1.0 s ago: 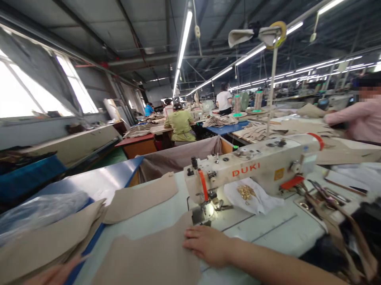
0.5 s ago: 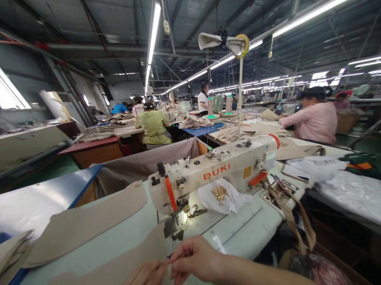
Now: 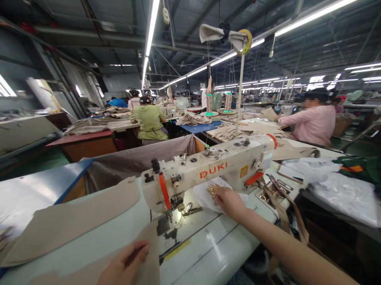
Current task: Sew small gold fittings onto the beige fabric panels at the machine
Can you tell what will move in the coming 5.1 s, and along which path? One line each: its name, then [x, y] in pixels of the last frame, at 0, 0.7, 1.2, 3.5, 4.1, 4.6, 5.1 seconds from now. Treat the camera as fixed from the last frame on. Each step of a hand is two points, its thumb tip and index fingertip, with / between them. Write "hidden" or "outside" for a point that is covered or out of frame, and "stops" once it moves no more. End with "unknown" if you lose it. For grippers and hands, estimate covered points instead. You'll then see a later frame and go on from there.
small gold fitting: hidden hidden [206, 211] hidden hidden [156, 254] [155, 256]
right hand: [215, 199]/[213, 203] [219, 202]/[215, 205] [206, 212]/[205, 211] [148, 262]/[152, 255] [145, 265]/[157, 261] [157, 258]/[159, 264] [155, 259]/[157, 262]

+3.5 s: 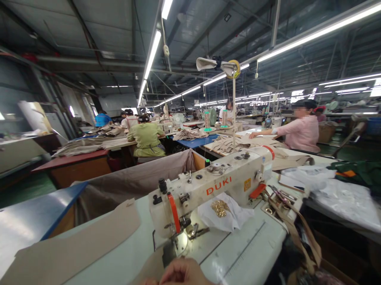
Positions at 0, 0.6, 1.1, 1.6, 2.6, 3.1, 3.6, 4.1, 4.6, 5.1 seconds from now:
beige fabric panel: [146, 273] [146, 273] [146, 273] [146, 273] [146, 273] outside outside outside outside outside
small gold fitting: hidden hidden outside outside outside [172, 275] [169, 272] [172, 266] hidden hidden
small beige fabric strip: hidden hidden outside outside outside [167, 281] [165, 277] [169, 270] hidden hidden
right hand: outside outside outside outside outside [180, 277]/[177, 281] [175, 276]/[174, 280] [175, 271]/[175, 280] outside outside

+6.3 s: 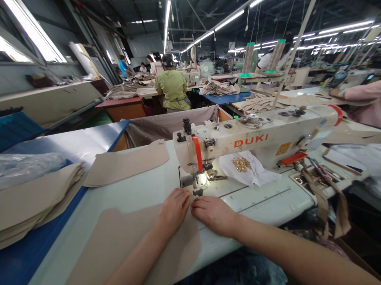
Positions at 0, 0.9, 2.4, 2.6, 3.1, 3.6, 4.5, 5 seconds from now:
beige fabric panel: [138, 241] [141, 238] [153, 219] [152, 221] [152, 219] [152, 217] [132, 255] [83, 189]
left hand: [190, 196]/[192, 199] [192, 194]/[195, 195] [194, 185]/[198, 182] [193, 190]/[198, 184] [190, 189]/[197, 182] [191, 187]/[197, 182] [180, 219]/[185, 199] [50, 231]/[64, 204]
right hand: [194, 216]/[194, 217] [197, 206]/[197, 204] [200, 193]/[200, 194] [199, 198]/[199, 199] [199, 198]/[200, 199] [198, 196]/[199, 197] [191, 222]/[189, 222] [194, 219]/[185, 208]

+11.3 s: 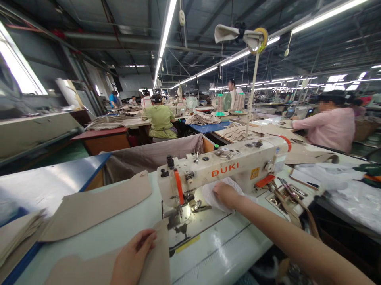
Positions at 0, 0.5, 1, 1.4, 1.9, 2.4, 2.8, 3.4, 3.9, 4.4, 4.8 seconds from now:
small gold fitting: hidden hidden [221, 188] [205, 211] [171, 232] [168, 239] [169, 239] [166, 243] [165, 246] [160, 259] [162, 255]
small beige fabric strip: hidden hidden hidden [160, 235] [166, 237] [165, 242] [166, 243] [164, 246] [160, 249] [158, 261] [159, 257]
left hand: [151, 234]/[154, 236] [152, 235]/[154, 236] [151, 234]/[154, 235] [156, 239]/[159, 237] [162, 241]/[165, 243] [162, 244]/[164, 246] [162, 245]/[164, 247] [162, 246]/[164, 251] [162, 245]/[164, 247] [165, 259]/[159, 261] [162, 258]/[158, 260]
right hand: [213, 195]/[215, 196] [223, 198]/[220, 201] [221, 191]/[217, 191] [206, 217]/[205, 211] [169, 236]/[172, 229] [170, 238]/[169, 236] [170, 240]/[167, 241] [168, 245]/[164, 246] [165, 247]/[169, 246] [160, 258]/[166, 254] [158, 266]/[168, 253]

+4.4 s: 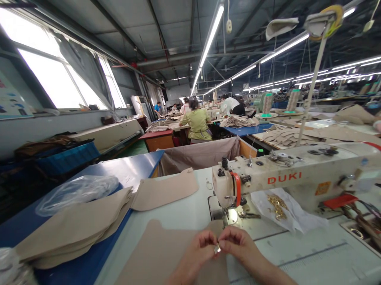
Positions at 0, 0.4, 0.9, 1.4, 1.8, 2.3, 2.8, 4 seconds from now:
beige fabric panel: [170, 259] [170, 259] [170, 259] [170, 259] [170, 259] [170, 259] [170, 259] [177, 284]
small gold fitting: [217, 249] [217, 246] [216, 240] [215, 241] [219, 236] [221, 239] [220, 238] [216, 230]
small beige fabric strip: [215, 249] [215, 246] [214, 243] [214, 242] [218, 238] [219, 241] [218, 240] [219, 229]
left hand: [221, 250]/[215, 250] [217, 249]/[213, 249] [213, 245]/[211, 246] [213, 243]/[211, 244] [219, 241]/[213, 242] [219, 241]/[214, 241] [218, 241]/[213, 241] [211, 239]/[212, 232]
right hand: [219, 247]/[222, 245] [216, 254]/[223, 246] [223, 246]/[222, 250] [223, 246]/[222, 250] [226, 241]/[226, 245] [222, 239]/[225, 243] [224, 240]/[221, 243] [223, 232]/[224, 237]

